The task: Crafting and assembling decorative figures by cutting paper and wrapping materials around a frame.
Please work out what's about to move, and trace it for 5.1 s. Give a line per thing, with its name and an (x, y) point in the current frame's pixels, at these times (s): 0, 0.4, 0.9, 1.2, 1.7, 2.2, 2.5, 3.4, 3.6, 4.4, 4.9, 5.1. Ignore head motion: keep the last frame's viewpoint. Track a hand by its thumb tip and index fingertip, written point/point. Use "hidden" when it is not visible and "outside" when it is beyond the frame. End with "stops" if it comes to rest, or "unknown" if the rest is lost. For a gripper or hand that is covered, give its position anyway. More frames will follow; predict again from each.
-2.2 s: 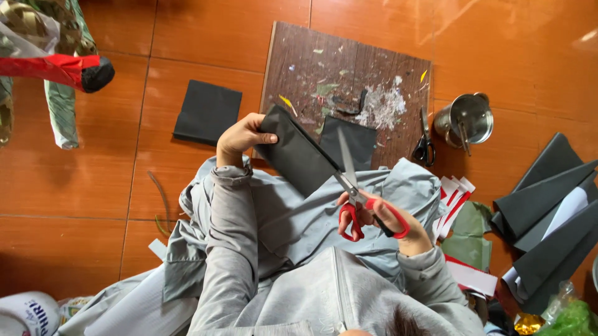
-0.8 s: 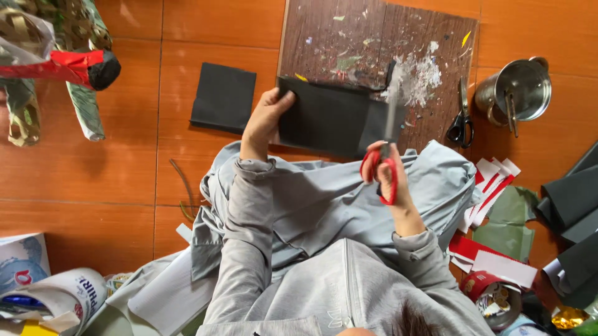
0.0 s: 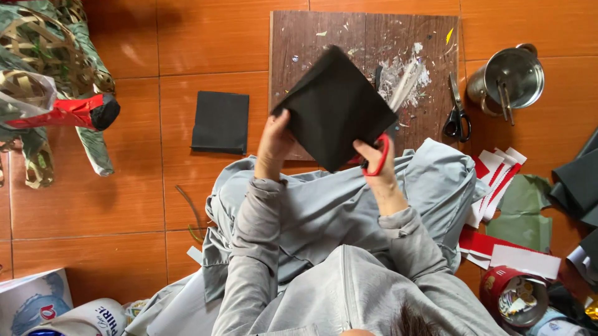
red-handled scissors: (385, 135) (393, 132) (345, 184) (346, 176) (355, 167) (348, 172) (344, 189) (345, 180) (349, 174) (365, 153) (367, 152) (360, 154)
folded black paper: (334, 107) (340, 127) (267, 70) (271, 72) (302, 89) (305, 109) (313, 126) (320, 165) (319, 162) (240, 87) (203, 111) hidden
left hand: (282, 108)/(294, 99) (305, 125)/(310, 110) (258, 98)/(261, 87) (260, 100)/(264, 91) (277, 106)/(279, 99) (285, 111)/(283, 100) (283, 112)/(263, 80) (315, 136)/(317, 133) (308, 135)/(311, 132) (223, 102)/(221, 103) (191, 123)/(178, 134) (248, 107)/(238, 107)
right hand: (357, 141)/(364, 125) (367, 146)/(382, 127) (352, 202)/(332, 186) (356, 195)/(331, 180) (368, 178)/(338, 176) (351, 184)/(334, 178) (333, 191)/(333, 190) (343, 176)/(325, 184) (347, 175)/(329, 180) (377, 148)/(354, 155) (376, 145)/(355, 155) (369, 145)/(349, 155)

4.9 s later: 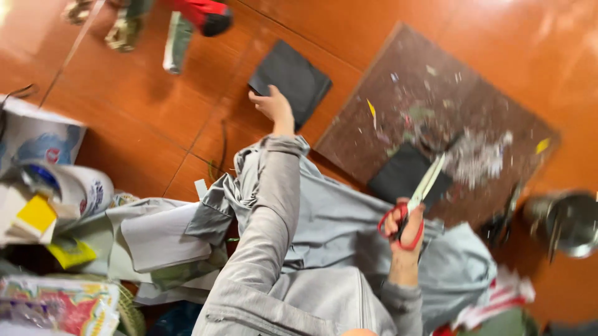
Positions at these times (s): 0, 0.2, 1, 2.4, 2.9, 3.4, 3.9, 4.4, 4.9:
red-handled scissors: (411, 205) (402, 203) (400, 193) (430, 215) (388, 215) (409, 216) (400, 217) (415, 217) (425, 217)
folded black paper: (404, 175) (404, 175) (404, 175) (384, 103) (373, 91) (388, 120) (394, 137) (400, 168) (391, 177)
left hand: (273, 82)/(256, 84) (330, 100)/(322, 95) (377, 155)/(376, 149) (364, 125)/(366, 114) (351, 111)/(357, 103) (360, 125)/(362, 118) (367, 135)/(370, 130) (372, 156)/(376, 151) (368, 162)/(376, 156)
right hand: (424, 205)/(397, 201) (416, 200)/(391, 197) (413, 190)/(390, 187) (410, 215)/(420, 201) (384, 235)/(371, 209) (421, 243)/(386, 209) (413, 225)/(383, 209) (431, 226)/(397, 213) (440, 227)/(411, 204)

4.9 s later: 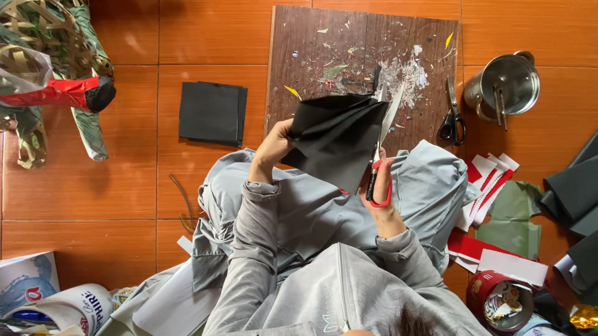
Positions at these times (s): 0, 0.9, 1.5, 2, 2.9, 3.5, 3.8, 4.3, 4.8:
red-handled scissors: (378, 157) (381, 151) (378, 152) (366, 203) (350, 200) (344, 204) (342, 197) (344, 173) (456, 111)
folded black paper: (336, 138) (334, 149) (319, 133) (301, 140) (292, 150) (305, 160) (312, 169) (316, 169) (301, 104)
left hand: (310, 137)/(313, 128) (307, 151)/(316, 139) (290, 130)/(292, 119) (270, 120)/(268, 113) (279, 129)/(279, 127) (291, 128)/(290, 133) (303, 137)/(303, 138) (304, 144)/(312, 134) (277, 114)/(276, 107)
right hand: (394, 158)/(362, 152) (362, 154)/(388, 127) (355, 152)/(373, 140) (362, 228)/(352, 199) (350, 221)/(340, 206) (334, 211)/(331, 203) (334, 202)/(330, 196) (344, 170)/(337, 172) (453, 120)/(458, 117)

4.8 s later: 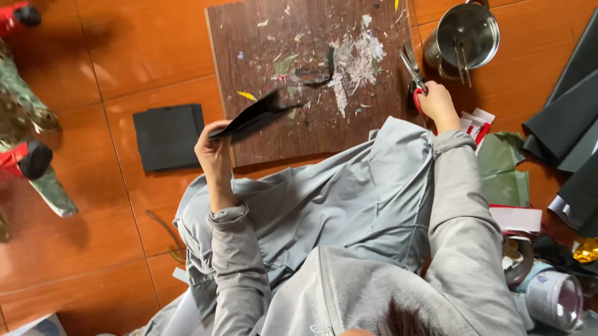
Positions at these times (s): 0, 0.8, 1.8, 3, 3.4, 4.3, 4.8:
red-handled scissors: (418, 84) (407, 92) stops
folded black paper: (252, 116) (282, 133) (279, 132) hidden hidden hidden hidden
stack of black paper squares: (169, 137) (169, 137) (169, 137) (295, 122) (275, 123) (528, 143) (489, 139)
left hand: (230, 131)/(227, 124) (251, 130)/(247, 121) (179, 158)/(164, 175) (277, 158)/(269, 125) (262, 144)/(249, 124) (275, 145)/(275, 136) (221, 158)/(222, 156)
right hand: (416, 94)/(421, 89) (305, 150)/(299, 129) (299, 137)/(298, 127) (327, 122)/(322, 116) (310, 134)/(319, 110) (524, 159)/(548, 173) (414, 90)/(414, 81)

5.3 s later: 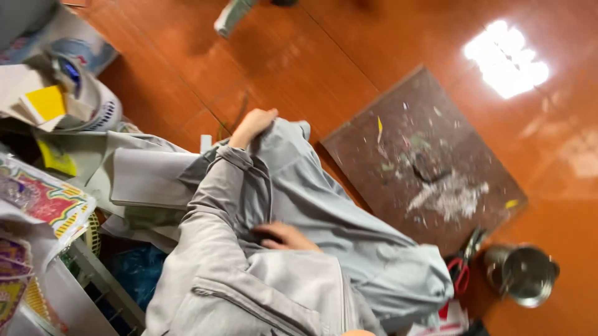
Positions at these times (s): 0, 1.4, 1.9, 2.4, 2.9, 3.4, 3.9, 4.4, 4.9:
paper-covered bamboo horse frame with red legs: hidden hidden (402, 51) (427, 62) (406, 48) (426, 60) (407, 48) stops
right hand: (262, 246)/(254, 232) (288, 227)/(279, 231) (283, 216)/(274, 219) (314, 224)/(304, 213) outside (447, 332)/(449, 322) outside outside outside

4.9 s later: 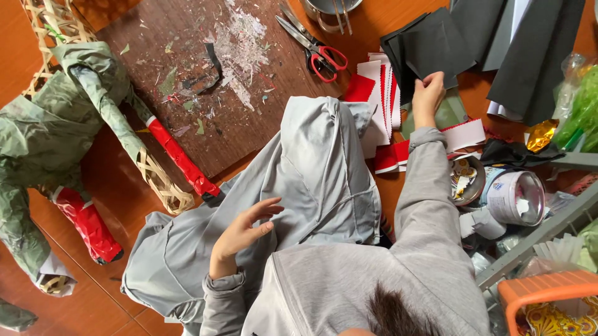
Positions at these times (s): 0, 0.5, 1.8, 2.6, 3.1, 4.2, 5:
single black paper sheet: (435, 47) (425, 61) (256, 140) (255, 176) (241, 182) (208, 189) (172, 200)
left hand: (272, 225)/(278, 199) (274, 221)/(279, 197) (259, 195)/(255, 165) (235, 192)/(231, 164) (203, 200)/(195, 191) (184, 212)/(196, 197) (190, 206)/(182, 194)
right hand: (417, 77)/(426, 79) (412, 85)/(411, 74) (317, 153)/(301, 139) (285, 169)/(272, 158) (251, 166)/(246, 159) (229, 167)/(214, 151) (178, 185)/(184, 180)

